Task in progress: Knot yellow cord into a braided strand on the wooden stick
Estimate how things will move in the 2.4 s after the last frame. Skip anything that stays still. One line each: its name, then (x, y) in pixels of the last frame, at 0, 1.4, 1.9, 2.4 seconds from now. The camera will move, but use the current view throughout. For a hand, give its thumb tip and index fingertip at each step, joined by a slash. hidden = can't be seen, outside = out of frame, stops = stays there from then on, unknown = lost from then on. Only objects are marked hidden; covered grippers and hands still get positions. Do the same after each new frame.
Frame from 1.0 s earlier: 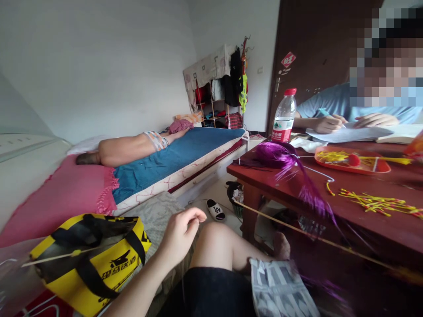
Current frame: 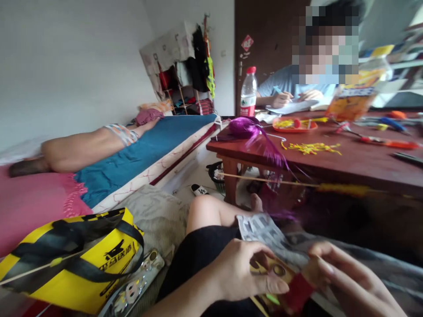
red thread spool with tan core: (301, 289) (237, 273) (213, 262) (238, 305)
left hand: (293, 291)/(284, 262) (240, 269)/(247, 295) (215, 256)/(221, 276) (248, 313)/outside
right hand: (318, 267)/(310, 262) (256, 299)/(253, 309) (297, 288)/(294, 289) outside/(246, 271)

